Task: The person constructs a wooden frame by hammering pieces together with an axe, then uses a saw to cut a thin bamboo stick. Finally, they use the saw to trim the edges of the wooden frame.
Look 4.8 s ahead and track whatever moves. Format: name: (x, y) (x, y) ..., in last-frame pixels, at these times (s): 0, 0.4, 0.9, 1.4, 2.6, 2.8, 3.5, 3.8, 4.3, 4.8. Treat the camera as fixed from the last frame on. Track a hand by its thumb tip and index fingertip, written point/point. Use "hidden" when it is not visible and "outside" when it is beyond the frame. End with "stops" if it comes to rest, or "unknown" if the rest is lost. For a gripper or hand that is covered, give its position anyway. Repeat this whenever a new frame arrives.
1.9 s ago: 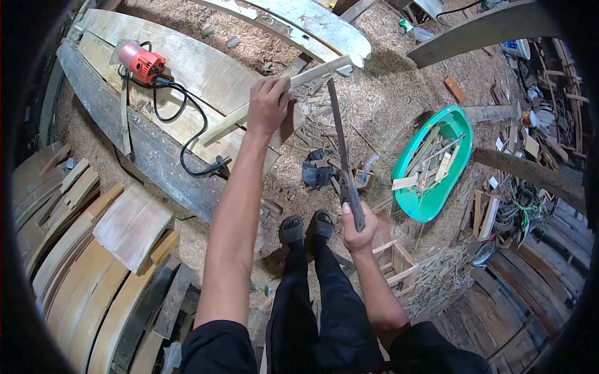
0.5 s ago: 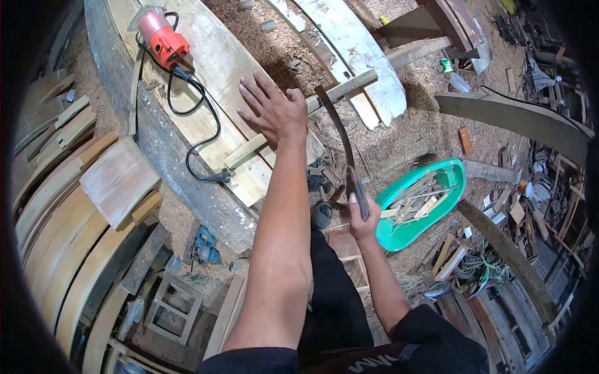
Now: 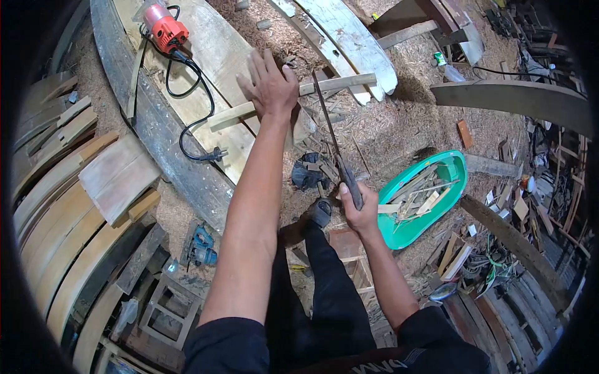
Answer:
hand saw: (334, 143) (339, 138) (328, 113) (332, 121) (335, 127) (336, 121) (332, 133) (333, 135) (333, 121) (335, 120)
left hand: (285, 66)/(267, 51) (305, 72)/(298, 81) (303, 73)/(297, 85) (302, 74)/(296, 84) (289, 73)/(279, 59) (286, 72)/(277, 58) (295, 71)/(292, 71) (287, 66)/(268, 53) (290, 70)/(281, 66) (290, 71)/(282, 67)
right hand: (342, 186)/(347, 196) (347, 178)/(351, 191) (338, 157)/(342, 166) (340, 163)/(343, 178) (344, 169)/(345, 177) (348, 164)/(350, 175) (337, 172)/(341, 183) (340, 176)/(342, 188) (349, 165)/(350, 180) (350, 161)/(349, 178)

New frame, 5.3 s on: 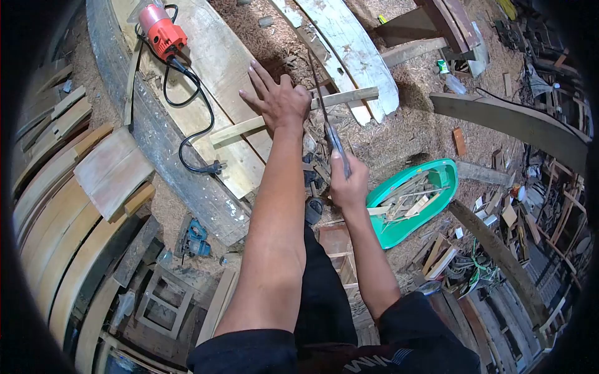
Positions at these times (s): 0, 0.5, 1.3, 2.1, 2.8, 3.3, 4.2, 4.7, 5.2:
thin pale wooden stick: (294, 110) (293, 110) (292, 104) (295, 128) (290, 124) (292, 110) stops
hand saw: (325, 117) (336, 157) (336, 148) (339, 192) (332, 184) (335, 165) (333, 153) (334, 158) (336, 163)
left hand: (293, 88)/(284, 81) (292, 87)/(285, 81) (287, 82)/(280, 73) (322, 122)/(312, 134) (296, 105)/(287, 107) (287, 79)/(257, 64) (290, 82)/(260, 62) (287, 82)/(260, 63) (298, 82)/(294, 76)
right hand: (337, 160)/(335, 174) (346, 196)/(345, 206) (348, 190)/(350, 202) (334, 224)/(344, 232) (331, 219)/(332, 225) (337, 203)/(338, 213) (338, 194)/(341, 207) (338, 201)/(343, 214) (339, 203)/(341, 213)

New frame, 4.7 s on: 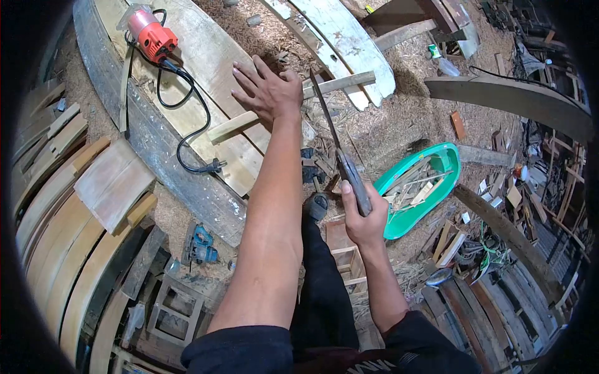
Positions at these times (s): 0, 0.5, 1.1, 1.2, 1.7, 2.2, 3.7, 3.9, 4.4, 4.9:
hand saw: (336, 142) (338, 148) (332, 122) (330, 120) (325, 115) (334, 143) (333, 135) (326, 118) (325, 107) (336, 134)
left hand: (281, 73)/(252, 56) (292, 72)/(287, 67) (290, 70)/(287, 72) (290, 70)/(288, 73) (290, 70)/(287, 74) (289, 69)/(286, 74) (291, 70)/(288, 74) (291, 69)/(287, 73) (289, 69)/(286, 69) (289, 73)/(285, 68)
right hand: (344, 185)/(350, 200) (345, 188)/(348, 200) (340, 163)/(348, 179) (338, 160)/(345, 175) (331, 158)/(334, 164) (340, 186)/(342, 194) (339, 177)/(341, 182) (333, 159)/(332, 161) (337, 153)/(338, 156) (345, 172)/(347, 178)

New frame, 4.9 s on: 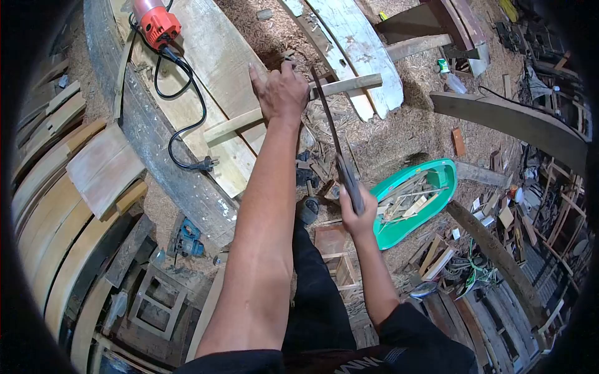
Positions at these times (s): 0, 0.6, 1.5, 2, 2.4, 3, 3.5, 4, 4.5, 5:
hand saw: (337, 144) (328, 118) (325, 102) (327, 111) (330, 122) (335, 134) (325, 103) (328, 122) (336, 155) (335, 147)
right hand: (342, 185)/(343, 191) (335, 161)/(335, 157) (335, 153)/(335, 156) (335, 165)/(336, 167) (335, 165)/(336, 171) (342, 179)/(345, 185) (332, 151)/(332, 154) (333, 166)/(336, 175) (340, 197)/(339, 202) (341, 196)/(341, 201)

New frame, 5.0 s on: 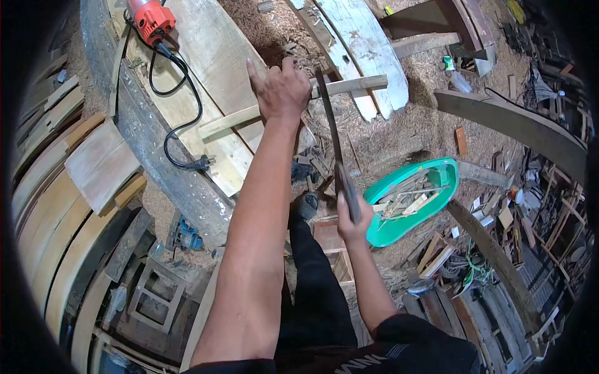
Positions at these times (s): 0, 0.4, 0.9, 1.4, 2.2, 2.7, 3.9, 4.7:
thin pale wooden stick: (292, 99) (292, 100) (291, 98) (292, 98) (281, 120) (225, 192) (230, 149) (227, 149)
hand saw: (336, 148) (336, 150) (331, 113) (327, 103) (346, 179) (309, 208) (277, 191) (283, 184)
left hand: (294, 73)/(292, 65) (295, 72)/(290, 65) (292, 67)/(288, 60) (291, 66)/(285, 55) (304, 105)/(300, 98) (231, 172)/(227, 169) (222, 118)/(217, 115) (222, 116)/(219, 112)
right hand: (340, 199)/(340, 203) (340, 193)/(340, 197) (337, 166)/(338, 169) (338, 146)/(340, 154) (345, 231)/(337, 227) (311, 264)/(310, 253) (293, 233)/(293, 236) (298, 229)/(302, 233)

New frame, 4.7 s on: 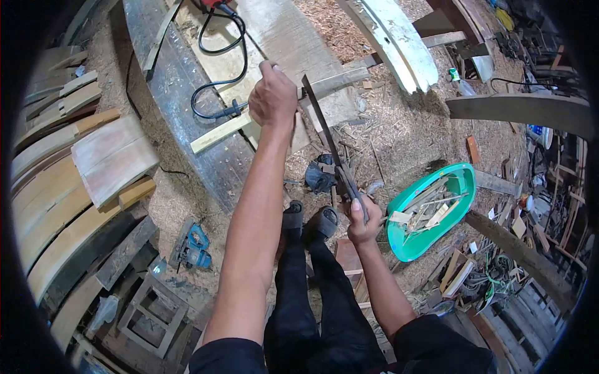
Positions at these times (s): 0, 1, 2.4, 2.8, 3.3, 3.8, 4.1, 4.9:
thin pale wooden stick: (279, 105) (297, 89) (334, 112) (335, 104) (338, 106) (337, 106) (337, 105) (327, 111)
hand saw: (334, 151) (339, 114) (368, 153) (367, 139) (366, 152) (366, 117) (371, 119) (362, 146)
left hand: (282, 66)/(276, 67) (298, 58)/(292, 53) (340, 83)/(337, 77) (338, 74)/(335, 71) (341, 79)/(338, 75) (349, 88)/(346, 81) (345, 111)/(351, 95) (329, 78)/(308, 56)
right hand: (353, 201)/(353, 212) (357, 160)/(354, 173) (375, 202)/(368, 212) (372, 185)/(370, 198) (374, 198)/(369, 208) (376, 162)/(368, 174) (382, 160)/(371, 174) (376, 195)/(367, 205)

